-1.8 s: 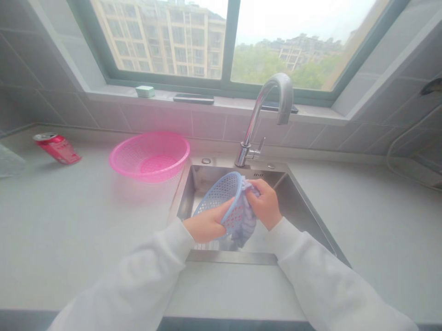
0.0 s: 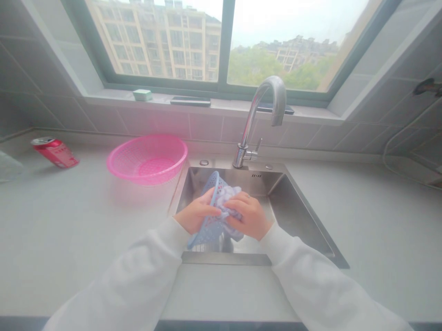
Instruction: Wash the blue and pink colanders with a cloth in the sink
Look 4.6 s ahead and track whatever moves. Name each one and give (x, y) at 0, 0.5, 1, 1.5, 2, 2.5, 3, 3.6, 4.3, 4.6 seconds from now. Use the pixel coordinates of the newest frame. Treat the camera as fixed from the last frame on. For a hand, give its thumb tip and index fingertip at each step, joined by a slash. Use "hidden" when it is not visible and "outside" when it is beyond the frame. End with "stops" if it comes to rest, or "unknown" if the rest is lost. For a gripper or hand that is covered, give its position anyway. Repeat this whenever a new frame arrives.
blue plastic colander: (209, 213) (210, 203) (214, 203) (216, 203) (214, 202) (216, 211) (214, 212) (221, 210) (209, 200) (213, 202)
purple striped cloth: (231, 208) (227, 200) (238, 208) (241, 216) (235, 209) (245, 209) (233, 209) (245, 209) (233, 207) (238, 211)
left hand: (224, 215)/(229, 192) (220, 224)/(234, 195) (218, 232)/(240, 203) (212, 236)/(242, 211) (216, 232)/(240, 203) (228, 236)/(241, 201) (223, 229)/(236, 195) (219, 231)/(241, 196) (219, 230)/(231, 188) (222, 234)/(236, 189)
right hand: (226, 212)/(223, 207) (224, 209)/(220, 206) (233, 199)/(230, 196) (240, 190)/(237, 188) (232, 201)/(229, 199) (244, 186)/(243, 188) (230, 206)/(228, 205) (244, 186)/(245, 187) (229, 209)/(227, 209) (237, 198)/(235, 198)

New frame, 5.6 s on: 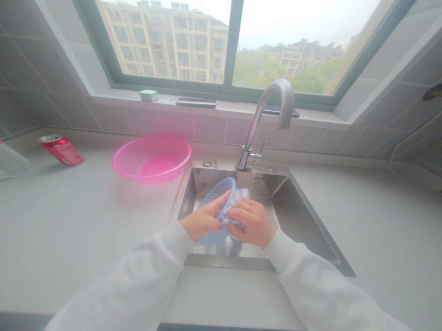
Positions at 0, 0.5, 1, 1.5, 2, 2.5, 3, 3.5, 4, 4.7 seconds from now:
blue plastic colander: (216, 210) (218, 210) (219, 210) (227, 208) (223, 203) (217, 208) (221, 203) (221, 204) (225, 209) (221, 216)
purple striped cloth: (234, 207) (240, 207) (242, 210) (252, 207) (246, 209) (235, 205) (246, 211) (248, 215) (247, 213) (246, 212)
left hand: (222, 232)/(233, 190) (223, 233)/(235, 191) (223, 230)/(234, 189) (221, 233)/(237, 189) (218, 222)/(233, 195) (228, 222)/(235, 198) (223, 238)/(245, 208) (224, 239)/(248, 216) (229, 234)/(240, 200) (226, 204)/(228, 193)
right hand: (231, 215)/(229, 216) (234, 209)/(234, 210) (238, 203)/(237, 202) (251, 187)/(251, 190) (245, 192)/(247, 194) (230, 219)/(231, 220) (247, 195)/(247, 197) stops

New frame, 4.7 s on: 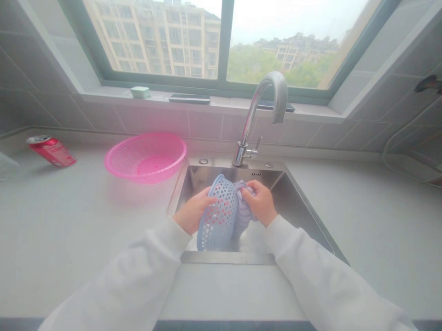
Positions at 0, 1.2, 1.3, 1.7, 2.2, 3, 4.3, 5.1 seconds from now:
blue plastic colander: (218, 213) (210, 210) (211, 210) (218, 211) (217, 217) (218, 205) (218, 201) (228, 206)
purple striped cloth: (242, 208) (230, 203) (231, 205) (242, 209) (226, 191) (239, 211) (230, 202) (250, 203)
left hand: (222, 201)/(224, 190) (224, 229)/(239, 203) (222, 232)/(240, 207) (222, 214)/(230, 198) (221, 226)/(234, 198) (219, 233)/(240, 204) (228, 220)/(232, 190) (223, 231)/(234, 196)
right hand: (243, 188)/(245, 192) (228, 211)/(229, 212) (228, 210)/(228, 211) (247, 185)/(248, 189) (226, 206)/(222, 202) (236, 197)/(231, 195) (231, 205)/(229, 203) (249, 183)/(246, 184)

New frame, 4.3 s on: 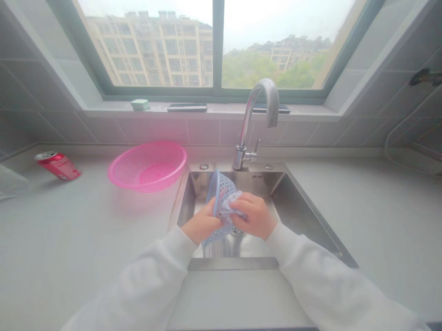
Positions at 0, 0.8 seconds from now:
blue plastic colander: (220, 206) (230, 210)
purple striped cloth: (232, 206) (252, 206)
left hand: (230, 225)/(233, 194) (226, 235)/(235, 199)
right hand: (233, 208)/(231, 207) (250, 185)/(247, 187)

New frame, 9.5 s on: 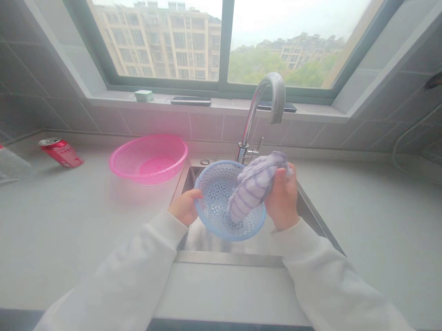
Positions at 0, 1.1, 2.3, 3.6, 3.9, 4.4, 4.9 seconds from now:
blue plastic colander: (228, 200) (237, 196) (240, 188) (244, 199) (247, 194) (246, 196) (251, 199)
purple striped cloth: hidden (221, 206) (226, 204) (249, 225) (258, 195) (236, 220) (263, 184)
left hand: (207, 198)/(212, 186) (217, 196)/(215, 181) (231, 206)/(207, 179) (237, 215)/(217, 181) (242, 233)/(231, 185) (237, 221)/(219, 180) (239, 235)/(230, 184)

